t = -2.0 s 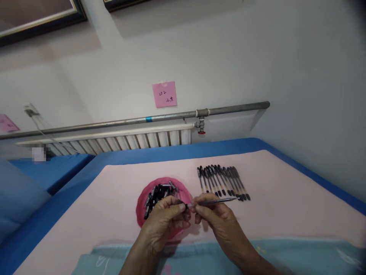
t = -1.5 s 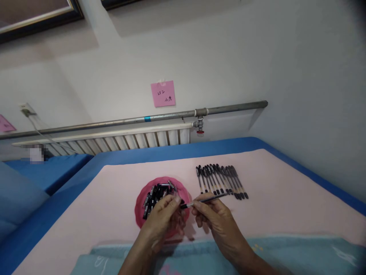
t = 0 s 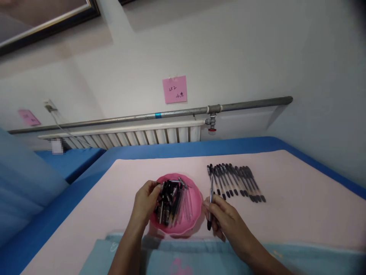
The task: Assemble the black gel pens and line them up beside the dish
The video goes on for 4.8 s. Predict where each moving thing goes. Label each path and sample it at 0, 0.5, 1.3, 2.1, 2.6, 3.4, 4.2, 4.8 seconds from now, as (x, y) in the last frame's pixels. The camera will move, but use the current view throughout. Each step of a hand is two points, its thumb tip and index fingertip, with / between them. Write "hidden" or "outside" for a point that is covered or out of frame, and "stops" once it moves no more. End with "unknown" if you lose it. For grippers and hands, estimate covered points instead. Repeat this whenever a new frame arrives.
black gel pen: (211, 202) (209, 203) (208, 204) (207, 204) (206, 204) (197, 219) (195, 225) (199, 222)
left hand: (162, 184)/(161, 188) (162, 196)/(168, 194) (167, 199)/(174, 202) (161, 204)/(170, 199) (172, 193)/(173, 192) (174, 187)/(173, 185) (180, 190)/(178, 189) (196, 200)/(189, 203)
right hand: (205, 200)/(212, 214) (204, 201)/(212, 214) (203, 204)/(207, 213) (201, 204)/(209, 215) (201, 205)/(208, 214) (194, 221)/(205, 231) (191, 228)/(201, 240) (194, 222)/(205, 233)

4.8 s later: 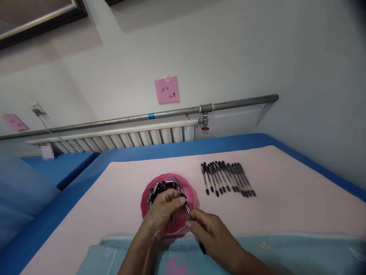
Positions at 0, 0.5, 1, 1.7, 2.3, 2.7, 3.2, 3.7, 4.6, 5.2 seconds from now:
black gel pen: (192, 220) (197, 206) (196, 206) (189, 221) (188, 220) (189, 213) (189, 210) (190, 209) (190, 212) (192, 200)
left hand: (188, 198)/(183, 202) (148, 183)/(149, 182) (164, 193)/(169, 194) (170, 187)/(168, 185) (174, 192)/(172, 192) (176, 190)/(175, 190) (175, 188)/(172, 189) (174, 186)/(171, 188) (174, 187)/(173, 188) (163, 194)/(162, 196)
right hand: (188, 220)/(198, 230) (192, 205)/(198, 215) (191, 206)/(199, 215) (185, 225)/(194, 236) (186, 226)/(190, 230) (189, 215)/(190, 223) (189, 216)/(190, 217) (191, 211)/(193, 221) (191, 212)/(196, 223) (190, 205)/(193, 212)

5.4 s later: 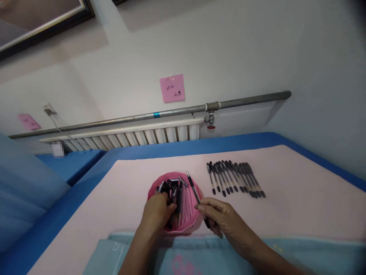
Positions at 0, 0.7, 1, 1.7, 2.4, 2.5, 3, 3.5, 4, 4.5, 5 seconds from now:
black gel pen: (198, 199) (198, 201) (198, 202) (192, 218) (268, 179) (265, 180) (262, 183) (259, 181) stops
clear and black pen cap: hidden hidden (171, 198) (170, 188) (262, 165) (258, 167) (255, 171) (255, 169) (255, 167) (257, 168) hidden
left hand: (173, 203)/(169, 205) (173, 204)/(172, 207) (172, 201)/(171, 203) (169, 184)/(167, 185) (179, 189)/(180, 188) (180, 189)/(179, 189) (183, 193)/(182, 191) (184, 195)/(182, 193) (182, 191)/(181, 191) unknown
right hand: (197, 205)/(200, 212) (197, 205)/(201, 214) (196, 205)/(201, 215) (195, 223)/(197, 231) (266, 183)/(265, 189) (269, 183)/(267, 188) (259, 187)/(262, 184) (260, 199)/(250, 182) (262, 194)/(246, 185) (269, 187)/(254, 178) (336, 264)/(309, 242)

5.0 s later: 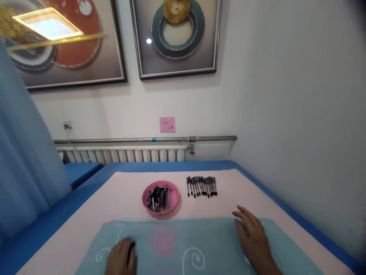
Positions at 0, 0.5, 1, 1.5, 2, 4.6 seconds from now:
small black pen end plug: hidden (130, 243) (130, 242) (130, 242) (130, 244) (167, 177)
left hand: (132, 248)/(135, 242) (130, 248)/(134, 242) (129, 247)/(133, 241) (129, 248)/(133, 242) (128, 248)/(133, 243) (165, 175)/(166, 181)
right hand: (237, 219)/(231, 213) (244, 238)/(237, 234) (237, 236)/(237, 226) (238, 236)/(239, 228) (244, 239)/(238, 235) (184, 183)/(182, 185)

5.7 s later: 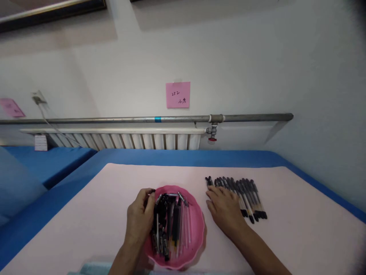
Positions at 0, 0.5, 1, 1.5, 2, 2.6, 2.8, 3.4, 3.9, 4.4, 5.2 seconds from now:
black ink refill: hidden hidden hidden hidden hidden (170, 214) (164, 204) (143, 188) stops
clear pen barrel: hidden hidden hidden hidden hidden (177, 228) (175, 213) (177, 209) (174, 212) (174, 214) (171, 216)
small black pen end plug: (152, 191) (154, 192) hidden hidden hidden hidden hidden (138, 184) stops
left hand: (155, 193)/(156, 194) (157, 195)/(159, 196) (158, 206)/(160, 206) (158, 226)/(155, 230) (161, 216)/(162, 217) (168, 216)/(169, 219) (167, 206)/(166, 210) (144, 187)/(141, 186) stops
right hand: (211, 198)/(205, 194) (194, 203)/(188, 197) (182, 210)/(179, 200) (181, 211)/(178, 203) (185, 211)/(180, 198) (178, 222)/(175, 226) (180, 216)/(175, 219) (177, 213)/(174, 216) (175, 217)/(171, 217) (174, 217)/(171, 219) (174, 218)/(171, 222)

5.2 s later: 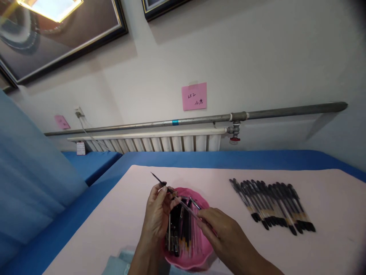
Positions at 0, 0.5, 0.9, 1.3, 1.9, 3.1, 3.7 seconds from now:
black ink refill: (167, 188) (182, 194) (206, 199) (220, 193) (222, 196) (221, 201) (220, 202)
clear pen barrel: (196, 217) (195, 211) (208, 204) (219, 197) (222, 200) (220, 204) (219, 206)
small black pen end plug: (163, 184) (181, 194) (171, 185) (175, 185) (165, 193) hidden hidden
left hand: (169, 186)/(165, 185) (185, 196)/(184, 195) (174, 190)/(172, 186) (175, 190)/(176, 185) (169, 192)/(165, 200) (193, 209)/(198, 207) (189, 208)/(191, 210)
right hand: (200, 219)/(196, 223) (200, 220)/(197, 223) (207, 208)/(207, 209) (220, 200)/(220, 197) (218, 203)/(221, 199) (218, 198)/(219, 206) (217, 199)/(220, 208)

